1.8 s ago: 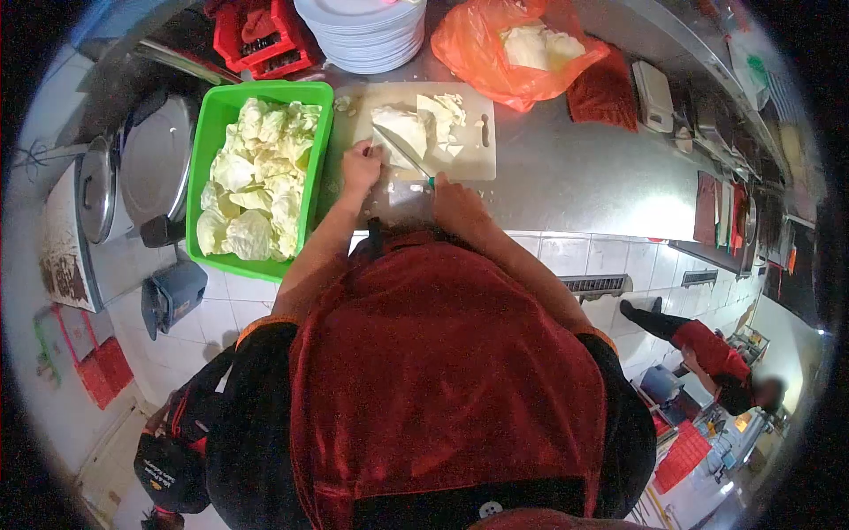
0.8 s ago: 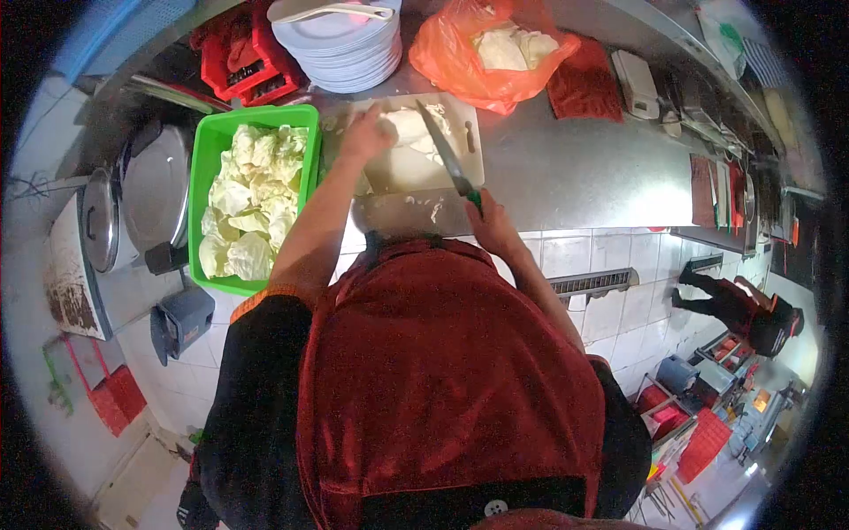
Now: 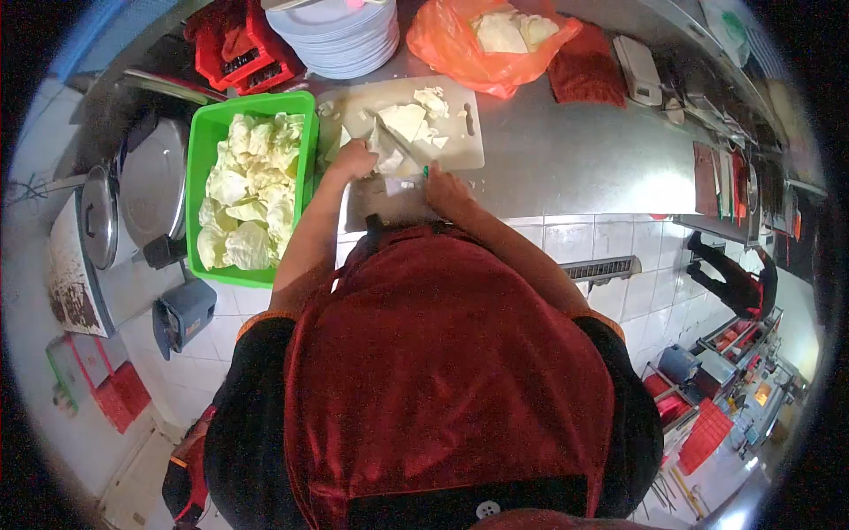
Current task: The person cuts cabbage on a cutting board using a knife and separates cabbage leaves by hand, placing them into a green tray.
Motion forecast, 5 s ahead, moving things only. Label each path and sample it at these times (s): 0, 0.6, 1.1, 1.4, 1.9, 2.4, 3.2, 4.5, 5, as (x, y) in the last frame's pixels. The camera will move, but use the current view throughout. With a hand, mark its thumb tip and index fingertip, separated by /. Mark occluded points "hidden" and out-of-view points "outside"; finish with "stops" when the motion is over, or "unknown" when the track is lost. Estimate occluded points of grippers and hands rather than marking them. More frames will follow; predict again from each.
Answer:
green-handled kitchen knife: (405, 148) (433, 147) (416, 159) (465, 159) (483, 159) (465, 130) hidden (463, 134) (468, 139)
pale cabbage leaf: (393, 139) (387, 133) (387, 150) (380, 150) (370, 158) (407, 135) (410, 151) (489, 24) (502, 25)
left hand: (374, 154)/(363, 151) (383, 141)/(370, 157) (378, 155)/(363, 153) (373, 152)/(336, 139) (362, 150)/(350, 137) (394, 126)/(400, 107) (393, 152)/(402, 135) (260, 155)/(235, 152) (239, 188)/(223, 191)
right hand: (433, 185)/(438, 167) (452, 191)/(461, 181) (439, 200)/(448, 190) (470, 180)/(477, 174) (491, 183)/(500, 173) (484, 166)/(493, 149) (446, 142)/(449, 121) (487, 23)/(498, 3) (474, 172)/(488, 156)

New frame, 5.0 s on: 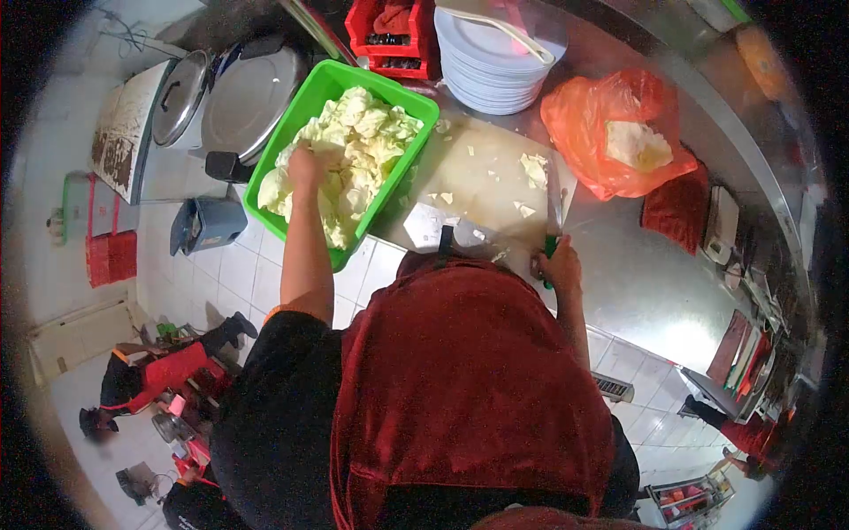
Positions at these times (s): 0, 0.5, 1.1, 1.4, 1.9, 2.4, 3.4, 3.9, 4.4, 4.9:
green-handled kitchen knife: (552, 223) (544, 203) (543, 212) (543, 212) (543, 212) (543, 212) (540, 217) (524, 194) (518, 184) (506, 204)
small cabbage leaf: (308, 152) (323, 109) hidden hidden hidden hidden hidden hidden hidden hidden
large cabbage leaf: hidden hidden (312, 210) (285, 183) (267, 164) (252, 156) (525, 182) (518, 179) (522, 177) (535, 175)
left hand: (328, 152)/(312, 147) (307, 114)/(310, 104) (316, 157)/(293, 135) (261, 169)/(261, 167) (237, 131)/(242, 144) (207, 147)/(219, 138) (488, 181)/(489, 158) (492, 196)/(494, 174) (491, 196)/(491, 176) (472, 194)/(467, 176)
right hand: (542, 254)/(560, 246) (539, 236)/(549, 220) (643, 169)/(639, 158) (627, 134)/(649, 122) (616, 185)/(637, 166) (585, 223)/(595, 209) (542, 263)/(550, 256) (533, 242)/(537, 229) (532, 227)/(536, 218) (511, 247)/(521, 239)

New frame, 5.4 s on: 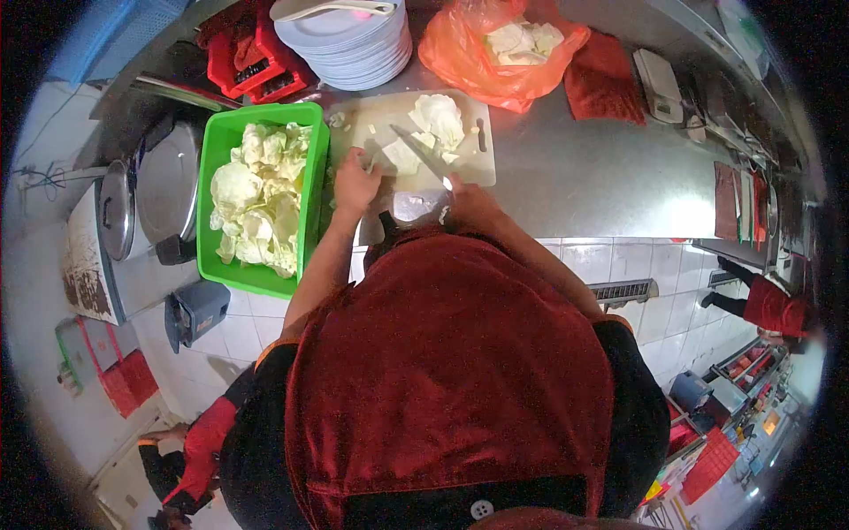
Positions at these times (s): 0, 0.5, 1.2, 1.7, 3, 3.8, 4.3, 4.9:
large cabbage leaf: (438, 119) (438, 119) (438, 119) (438, 119) (438, 119) (438, 119) (442, 111) (401, 160)
cut cabbage pieces: (401, 155) (401, 155) (402, 155) (400, 156) (395, 155) (518, 28) (521, 41) hidden
left hand: (379, 165)/(364, 156) (375, 168)/(366, 149) (403, 175)/(395, 157) (392, 172)/(387, 150) (382, 156)/(370, 152) (392, 143)/(386, 135) (414, 98)/(410, 103) (381, 157)/(384, 166)
right hand: (451, 196)/(453, 183) (450, 198)/(456, 187) (445, 189)/(446, 179) (456, 200)/(464, 190) (440, 183)/(443, 164) (522, 41)/(538, 32) (453, 187)/(463, 166) (446, 196)/(456, 187)

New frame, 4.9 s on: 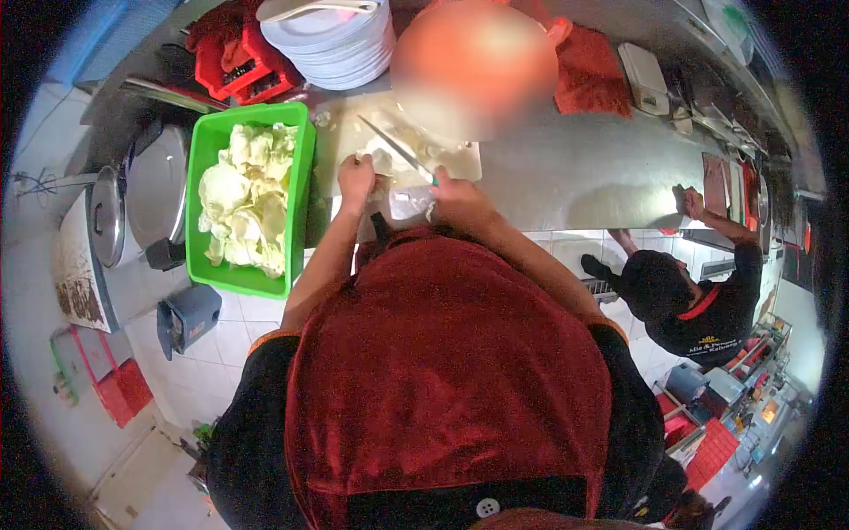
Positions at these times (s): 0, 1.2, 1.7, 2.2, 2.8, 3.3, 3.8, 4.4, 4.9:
green-handled kitchen knife: (405, 155) (465, 146) (439, 152) (423, 153) (423, 140) (423, 140) (423, 140) (408, 144) (424, 143)
large cabbage leaf: (386, 156) (415, 142) (406, 160) (401, 151) (426, 136) (448, 99) (507, 34) stops
round cabbage leaf: hidden hidden hidden hidden hidden hidden (227, 192) (184, 173) (339, 112)
left hand: (367, 155)/(370, 164) (404, 139)/(387, 134) (400, 148)/(390, 150) (386, 159)/(377, 166) (417, 146)/(408, 144) (437, 124)/(425, 73) (255, 186)/(221, 187) (205, 191)/(203, 189) (358, 142)/(361, 133)
right hand: (432, 190)/(442, 182) (480, 175)/(486, 173) (461, 192)/(468, 182) (445, 197)/(453, 186) (430, 133)/(427, 120) (463, 102)/(460, 84) (495, 23)/(496, 11) (450, 155)/(447, 139) (456, 172)/(461, 163)

